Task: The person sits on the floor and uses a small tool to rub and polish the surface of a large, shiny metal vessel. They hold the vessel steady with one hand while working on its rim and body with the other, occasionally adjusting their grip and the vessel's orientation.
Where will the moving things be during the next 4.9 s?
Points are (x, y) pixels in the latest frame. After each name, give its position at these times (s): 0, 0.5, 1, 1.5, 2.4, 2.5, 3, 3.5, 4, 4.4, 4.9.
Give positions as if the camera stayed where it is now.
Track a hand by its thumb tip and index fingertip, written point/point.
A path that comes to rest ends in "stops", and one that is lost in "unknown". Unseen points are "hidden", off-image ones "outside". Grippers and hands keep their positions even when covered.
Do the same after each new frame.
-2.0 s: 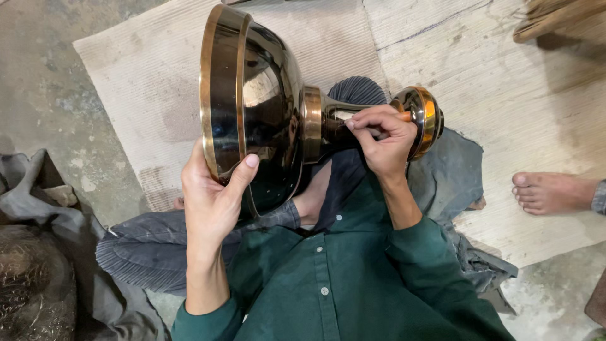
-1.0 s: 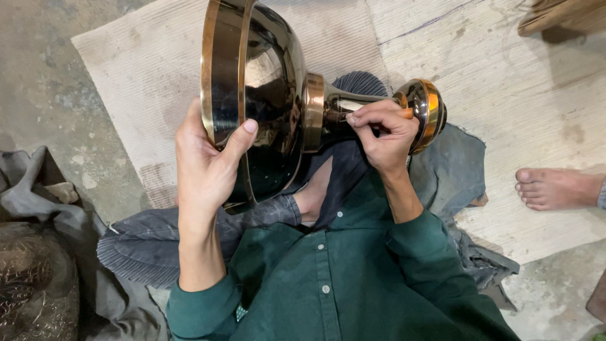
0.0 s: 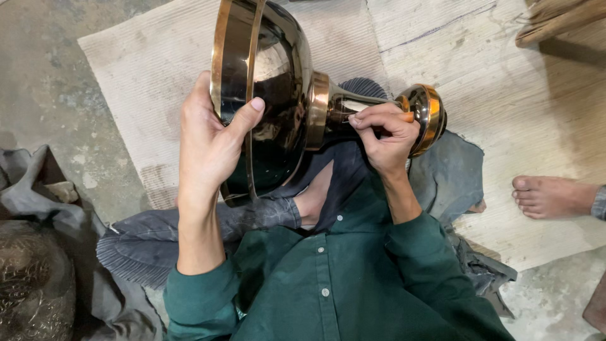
shiny black and brass stemmed vessel: (291, 106) (290, 107) (296, 109) (293, 114) (287, 142) (287, 144) (281, 132) stops
small orange-handled metal tool: (390, 117) (389, 120) (390, 122) (475, 158) (467, 154) (465, 155) (379, 131) stops
left hand: (259, 100)/(244, 86) (259, 96)/(245, 76) (263, 97)/(247, 77) (234, 161)/(233, 134) (243, 162)/(236, 159) (244, 160)/(237, 158) (244, 180)/(239, 158) (245, 182)/(238, 159) (243, 185)/(237, 167) (242, 179)/(238, 169) (241, 175)/(237, 168)
right hand: (352, 117)/(358, 121) (351, 120)/(356, 123) (355, 123)/(360, 125) (448, 139)/(464, 125) (432, 144)/(451, 128) (418, 149)/(438, 130) (348, 131)/(354, 123) (349, 126)/(355, 126) (349, 125)/(355, 128) (348, 127)/(354, 130) (348, 129)/(355, 133)

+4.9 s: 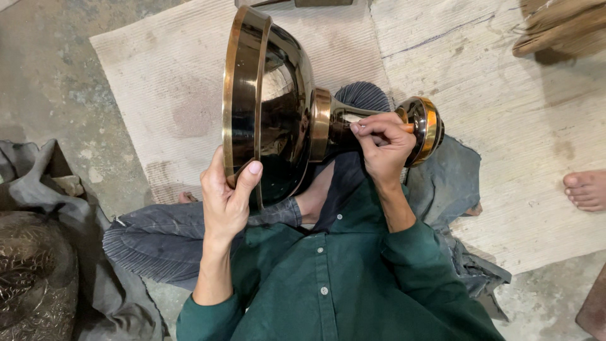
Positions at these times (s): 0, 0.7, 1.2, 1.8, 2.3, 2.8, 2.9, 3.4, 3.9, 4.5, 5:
shiny black and brass stemmed vessel: (295, 118) (299, 115) (303, 108) (305, 104) (309, 101) (310, 102) (310, 103) (297, 115) (295, 105) stops
small orange-handled metal tool: (388, 127) (390, 127) (390, 126) (389, 125) (391, 123) (392, 124) (393, 124) (377, 96) (379, 95) (381, 99) (383, 100)
left hand: (257, 161)/(253, 155) (260, 147)/(254, 145) (262, 129)/(252, 133) (265, 108)/(257, 108) (270, 93)/(264, 87) (272, 127)/(259, 94) (274, 156)/(258, 112) (268, 127)/(264, 118) (265, 122)/(262, 116) (265, 116)/(261, 112) (267, 114)/(263, 109)
right hand: (355, 126)/(362, 130) (358, 123)/(364, 129) (357, 123)/(362, 129) (356, 121)/(362, 128) (358, 117)/(364, 124) (360, 118)/(366, 125) (361, 120)/(367, 127) (354, 102)/(362, 105) stops

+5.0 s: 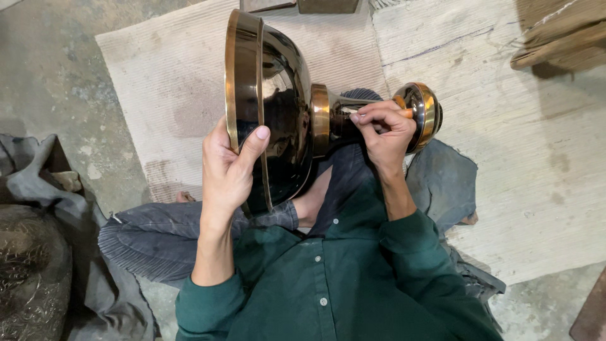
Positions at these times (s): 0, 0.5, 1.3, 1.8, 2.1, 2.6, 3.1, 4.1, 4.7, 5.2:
shiny black and brass stemmed vessel: (297, 117) (300, 112) (303, 107) (302, 110) (308, 118) (305, 141) (301, 137) (298, 134) (296, 132) (298, 128)
small orange-handled metal tool: (383, 114) (388, 113) (389, 116) (423, 122) (461, 144) (473, 165) (384, 134) stops
left hand: (266, 127)/(262, 121) (265, 116)/(263, 106) (270, 91)/(267, 91) (252, 113)/(257, 97) (278, 196)/(269, 190) (262, 157)/(260, 159) (260, 182)/(255, 167) (258, 179)/(253, 170) (253, 171)/(249, 166) (254, 157)/(250, 160)
right hand: (354, 115)/(361, 119) (355, 114)/(361, 119) (355, 115)/(361, 121) (393, 121)/(397, 122) (439, 129)/(449, 114) (438, 152)/(453, 143) (357, 134)/(364, 123) (355, 136)/(360, 136) (354, 138)/(360, 142) (355, 138)/(360, 142)

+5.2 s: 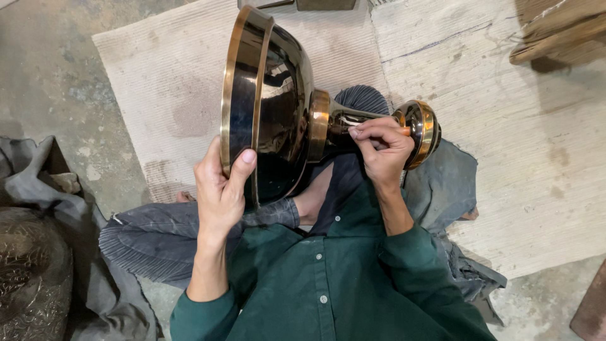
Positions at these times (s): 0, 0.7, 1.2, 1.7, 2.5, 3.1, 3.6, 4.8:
shiny black and brass stemmed vessel: (295, 118) (296, 112) (297, 106) (300, 99) (301, 95) (303, 93) (303, 92) (294, 120)
small orange-handled metal tool: (383, 131) (384, 127) (383, 125) (385, 121) (388, 119) (388, 120) (387, 121) (417, 164)
left hand: (251, 148)/(247, 152) (252, 126)/(248, 133) (255, 105)/(251, 110) (261, 81)/(258, 80) (266, 66)/(264, 63) (270, 54)/(268, 58) (270, 48)/(268, 50) (246, 128)/(244, 121)
right hand: (353, 130)/(358, 134) (355, 125)/(359, 130) (352, 125)/(356, 130) (353, 119)/(357, 124) (357, 114)/(362, 120) (356, 115)/(361, 120) (354, 116)/(358, 122) (391, 161)/(398, 156)

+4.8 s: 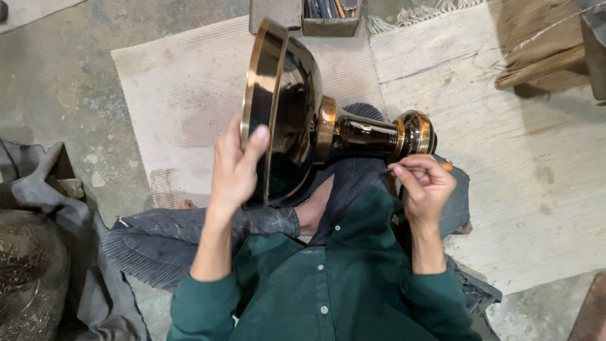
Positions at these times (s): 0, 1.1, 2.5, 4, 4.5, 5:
shiny black and brass stemmed vessel: (309, 123) (230, 161) (212, 122) (214, 126) (219, 128) (212, 124)
small orange-handled metal tool: (422, 168) (235, 140) (224, 108) (217, 109) stops
left hand: (265, 129)/(262, 124) (235, 226)/(231, 229) (233, 194)/(225, 204) (236, 201)/(227, 208) (244, 204)/(234, 215) (233, 191)/(225, 202)
right hand: (397, 166)/(405, 160) (211, 148)/(217, 131) (204, 119)/(208, 98) (201, 121)/(211, 115) (202, 123)/(215, 119) (203, 125)/(217, 121)

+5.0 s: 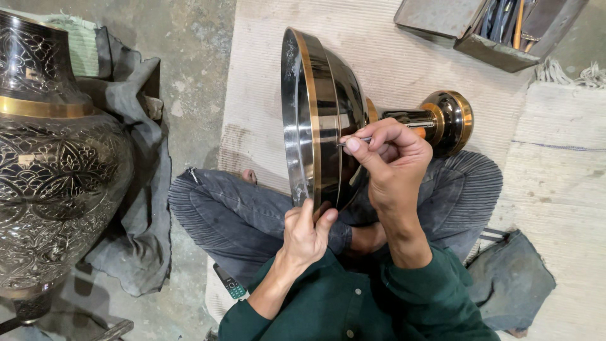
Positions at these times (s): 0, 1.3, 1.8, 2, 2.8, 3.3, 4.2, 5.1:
left hand: (336, 209)/(321, 213) (337, 202)/(326, 203) (335, 218)/(325, 214) (336, 214)/(326, 209) (339, 214)/(320, 219) (336, 209)/(325, 205) (337, 216)/(326, 207) (335, 202)/(328, 196)

